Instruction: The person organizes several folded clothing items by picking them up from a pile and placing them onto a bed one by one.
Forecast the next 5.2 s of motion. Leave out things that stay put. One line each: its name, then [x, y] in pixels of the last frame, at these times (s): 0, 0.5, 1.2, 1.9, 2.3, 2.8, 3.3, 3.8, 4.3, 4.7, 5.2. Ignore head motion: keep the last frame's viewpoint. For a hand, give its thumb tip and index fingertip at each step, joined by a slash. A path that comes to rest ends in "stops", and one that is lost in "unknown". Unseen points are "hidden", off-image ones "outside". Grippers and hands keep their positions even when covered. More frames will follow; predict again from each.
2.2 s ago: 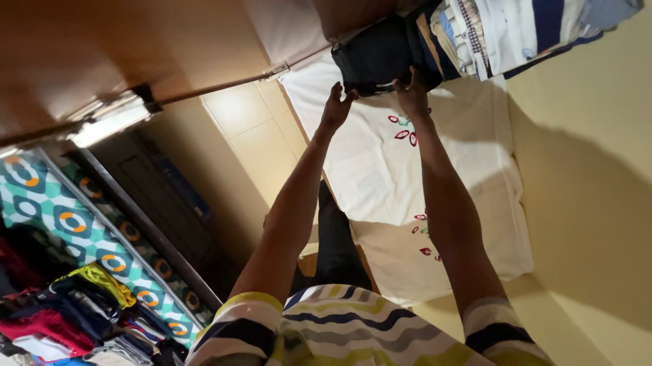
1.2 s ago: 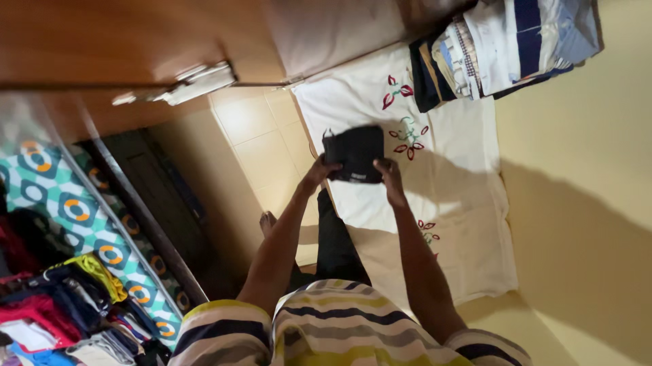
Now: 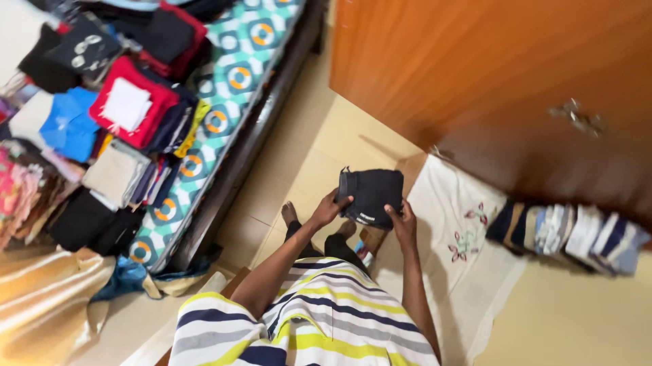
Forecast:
folded black shorts: [371, 196] [308, 183] [249, 150] [194, 53] [159, 29] [158, 33] [164, 36] [152, 26] stops
left hand: [350, 198]/[347, 192] [276, 188]/[275, 184] [217, 166]/[218, 160] [164, 69]/[164, 70] [136, 35]/[116, 42] [134, 38]/[121, 46] [143, 44]/[131, 53] [137, 31]/[99, 22] [175, 45]/[158, 28] [223, 88]/[213, 68] [257, 132]/[256, 110]
right hand: [386, 206]/[392, 197] [312, 189]/[321, 177] [240, 150]/[248, 135] [176, 32]/[178, 18] [150, 6]/outside [147, 11]/outside [152, 15]/outside [155, 17]/outside [179, 34]/[167, 18] [209, 73]/[201, 59] [255, 122]/[253, 107]

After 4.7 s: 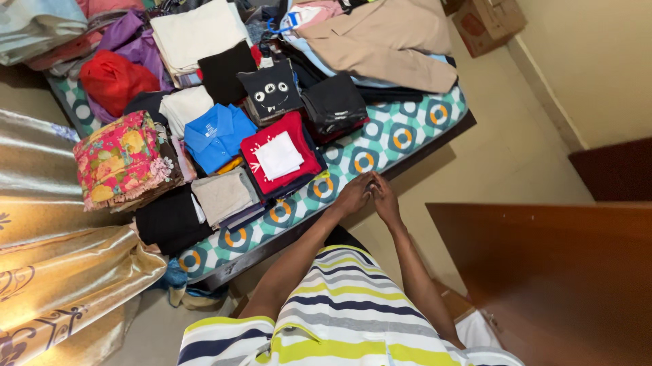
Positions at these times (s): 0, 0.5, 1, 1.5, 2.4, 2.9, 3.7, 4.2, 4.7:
wooden wardrobe door: [545, 274] [545, 274] [545, 274] [545, 274] [507, 228] [514, 212] [559, 236] [578, 248] [592, 256]
left hand: [369, 194]/[371, 173] [382, 256]/[392, 237] [399, 321]/[413, 307] outside/[423, 362] [520, 350]/[540, 325] [562, 363]/[585, 336] outside/[621, 349] outside/[635, 352] outside/[634, 357]
right hand: [372, 186]/[373, 170] [390, 253]/[396, 239] [409, 321]/[416, 309] outside/[426, 363] outside outside outside outside outside

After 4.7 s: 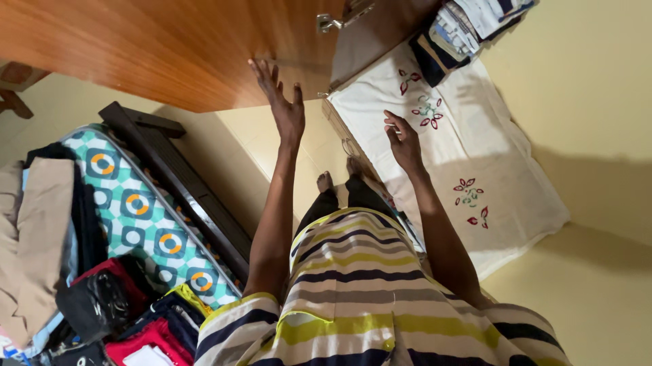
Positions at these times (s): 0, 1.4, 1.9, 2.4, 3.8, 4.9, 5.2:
light blue garment with navy and white stripes: hidden hidden hidden [502, 11] [287, 180] [178, 246] [145, 234]
wooden wardrobe door: [188, 49] outside stops
left hand: [296, 83]/[261, 59] [423, 90]/[417, 67] [461, 66]/[457, 40] [472, 8]/[475, 10] [273, 195]/[273, 187] [168, 271]/[169, 267] [136, 253]/[139, 250]
right hand: [387, 130]/[386, 112] [495, 27]/[511, 5] unknown

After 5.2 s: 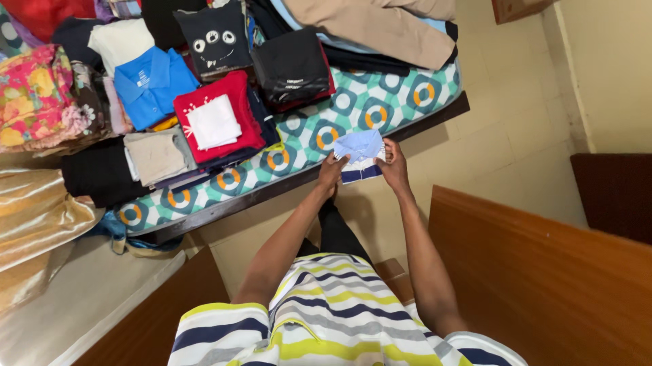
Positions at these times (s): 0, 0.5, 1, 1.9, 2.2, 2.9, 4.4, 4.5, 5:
light blue garment with navy and white stripes: [360, 156] [373, 102] [377, 95] stops
left hand: [348, 156]/[347, 153] [368, 103]/[360, 98] [373, 101]/[350, 100] [276, 101]/[287, 94] [276, 100]/[288, 97] [345, 125]/[353, 125] outside outside outside
right hand: [375, 159]/[383, 140] [385, 104]/[394, 84] [388, 105]/[396, 82] [313, 58]/[316, 53] [314, 58]/[317, 52] [372, 126]/[379, 115] outside outside outside

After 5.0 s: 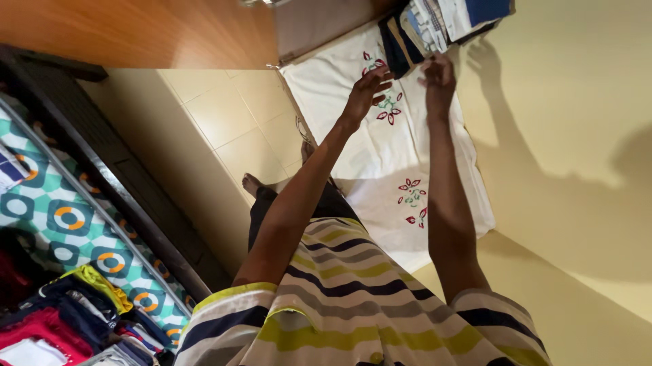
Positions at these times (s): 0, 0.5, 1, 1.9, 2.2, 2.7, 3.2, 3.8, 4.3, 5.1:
folded dark blue shirt: [487, 10] [500, 2] outside [414, 85] [355, 111] [250, 164] [168, 211] [83, 236] outside outside
left hand: [378, 76]/[387, 70] [439, 45]/[445, 41] [449, 34]/[450, 29] [404, 88]/[402, 79] [337, 115]/[333, 103] [239, 168]/[239, 156] [174, 232]/[155, 214] [89, 261]/[78, 250] [3, 228]/[9, 224] outside
right hand: [427, 68]/[432, 56] [467, 28]/[488, 11] [487, 13]/[494, 9] [432, 105]/[443, 93] [377, 112]/[386, 88] [273, 152]/[267, 121] [189, 189]/[171, 161] [100, 210]/[70, 195] outside outside

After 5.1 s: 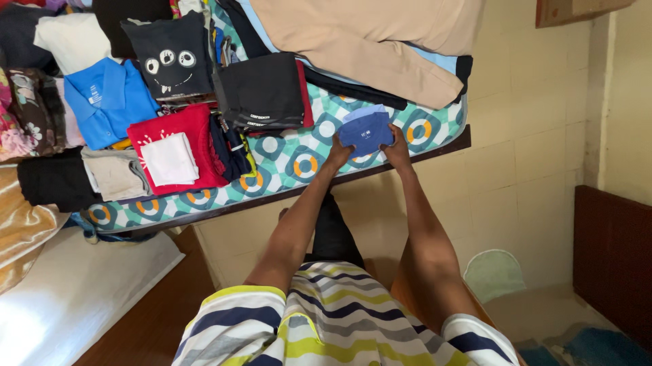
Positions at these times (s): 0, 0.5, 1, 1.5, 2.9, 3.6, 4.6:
left hand: [356, 143]/[341, 128] [361, 142]/[348, 120] [354, 154]/[337, 134] [364, 208]/[366, 196] outside outside outside
right hand: [378, 144]/[387, 121] [388, 138]/[400, 118] [378, 153]/[380, 136] [381, 228]/[389, 216] outside outside outside

